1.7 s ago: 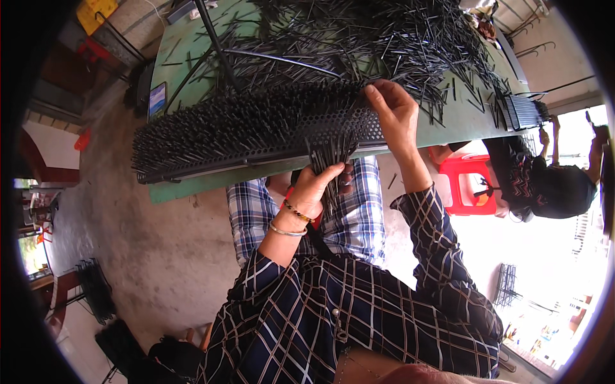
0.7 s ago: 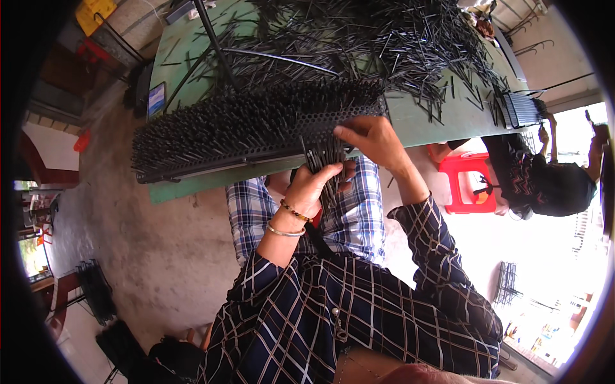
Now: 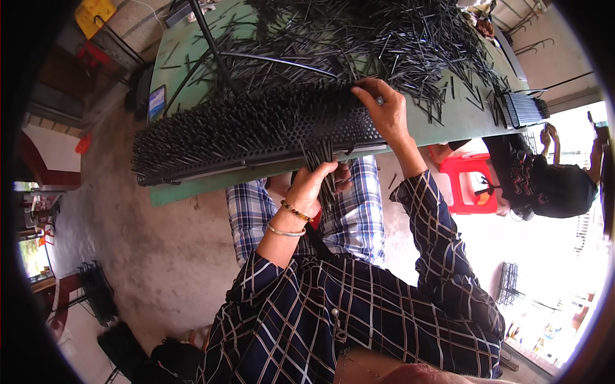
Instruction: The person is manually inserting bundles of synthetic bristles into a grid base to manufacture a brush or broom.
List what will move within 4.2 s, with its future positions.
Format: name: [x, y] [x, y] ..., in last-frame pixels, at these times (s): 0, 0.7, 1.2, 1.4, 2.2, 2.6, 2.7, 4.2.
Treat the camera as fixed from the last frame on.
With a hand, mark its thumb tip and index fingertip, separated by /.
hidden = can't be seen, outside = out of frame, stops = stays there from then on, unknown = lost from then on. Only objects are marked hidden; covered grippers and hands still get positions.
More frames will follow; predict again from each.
right hand: [356, 91]/[360, 83] [354, 99]/[354, 88] [336, 131]/[340, 129] [333, 141]/[337, 142] [312, 97]/[317, 87] [305, 103]/[305, 91] [304, 104]/[303, 91] [334, 86]/[333, 82]

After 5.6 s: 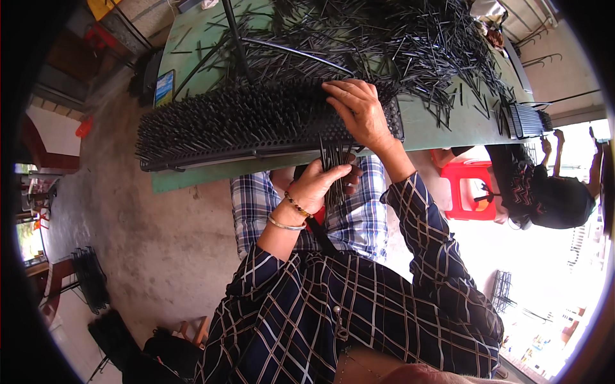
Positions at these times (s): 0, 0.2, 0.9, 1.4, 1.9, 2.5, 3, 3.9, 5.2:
right hand: [333, 103]/[328, 85] [337, 103]/[331, 87] [344, 134]/[345, 133] [349, 132]/[350, 130] [354, 127]/[351, 129] [365, 83]/[367, 80] [362, 90]/[365, 83] [349, 99]/[352, 87] [342, 103]/[342, 96]

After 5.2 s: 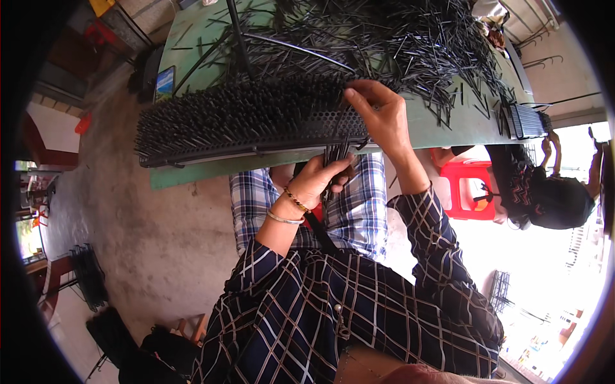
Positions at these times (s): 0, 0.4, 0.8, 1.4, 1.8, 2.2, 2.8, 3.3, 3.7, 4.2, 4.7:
bundle of black bristles: [334, 165] [328, 169] [323, 169] [327, 171] [325, 171] [324, 171] [324, 170] [328, 168] [329, 171] [325, 173] [324, 172]
left hand: [350, 164]/[354, 164] [339, 166]/[348, 163] [332, 162]/[342, 156] [339, 163]/[347, 158] [334, 162]/[343, 156] [336, 163]/[344, 155] [335, 161]/[343, 155] [339, 158]/[350, 152] [339, 154]/[349, 150] [337, 161]/[345, 157] [335, 161]/[345, 157]
right hand: [345, 100]/[344, 93] [325, 98]/[327, 88] [334, 116]/[338, 110] [336, 91]/[342, 78] [329, 99]/[331, 87] [320, 101]/[327, 98] [319, 100]/[331, 97] [341, 138]/[343, 139] [350, 90]/[354, 83] [340, 97]/[345, 83] [336, 99]/[341, 78]

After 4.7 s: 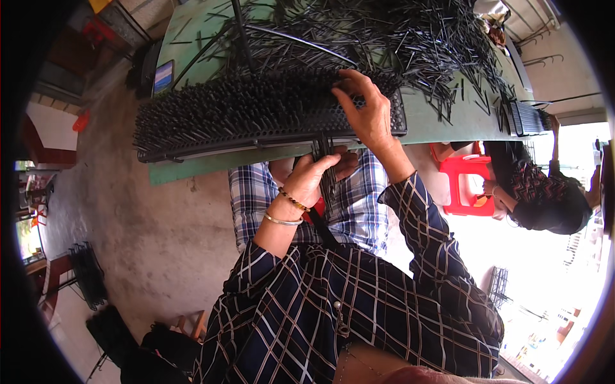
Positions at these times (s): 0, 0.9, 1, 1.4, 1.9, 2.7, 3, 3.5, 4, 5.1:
bundle of black bristles: [326, 166] [327, 167] [327, 167] [325, 168] [329, 166] [301, 172] [308, 179] [312, 179] [315, 179] [334, 177]
left hand: [337, 155]/[347, 151] [337, 156]/[348, 152] [338, 155]/[348, 152] [337, 155]/[348, 152] [341, 152]/[353, 149] [312, 156]/[320, 152] [315, 168]/[327, 158] [322, 171]/[335, 159] [324, 171]/[338, 158] [351, 168]/[360, 163]
right hand: [338, 92]/[343, 72] [344, 87]/[348, 71] [344, 87]/[348, 70] [338, 97]/[337, 87] [340, 130]/[340, 133] [322, 92]/[325, 80] [325, 95]/[326, 83] [327, 95]/[328, 85] [329, 94]/[331, 86] [345, 140]/[343, 147]

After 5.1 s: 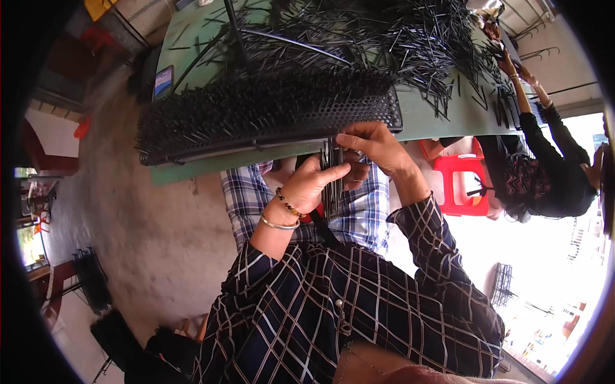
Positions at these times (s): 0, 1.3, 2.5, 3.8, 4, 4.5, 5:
bundle of black bristles: [332, 174] [343, 161] [334, 173] stops
left hand: [348, 164]/[357, 159] [352, 137]/[363, 137] [347, 163]/[354, 160] [346, 162]/[357, 159] [350, 159]/[361, 156] stops
right hand: [341, 137]/[340, 145] [382, 83]/[379, 74] [370, 82]/[369, 74] [367, 88]/[367, 76] [362, 93]/[359, 79] [357, 96]/[357, 85] [365, 87]/[365, 83]

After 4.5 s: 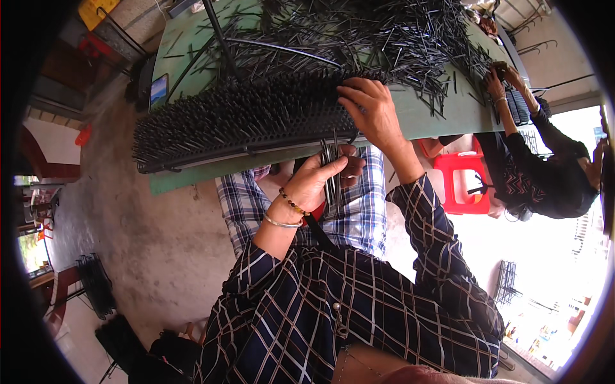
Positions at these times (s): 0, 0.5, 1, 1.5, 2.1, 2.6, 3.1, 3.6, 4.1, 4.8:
left hand: [344, 157]/[354, 152] [343, 160]/[354, 156] [337, 163]/[347, 152] [339, 161]/[346, 148] [336, 158]/[346, 149] [343, 159]/[352, 148] [333, 164]/[346, 153] stops
right hand: [347, 98]/[347, 88] [355, 89]/[355, 85] [340, 89]/[341, 79] [332, 99]/[332, 88] [332, 143]/[333, 141] [336, 142]/[336, 144] [352, 80]/[352, 73] [351, 83]/[349, 76] [349, 88]/[350, 79] [344, 101]/[339, 88]

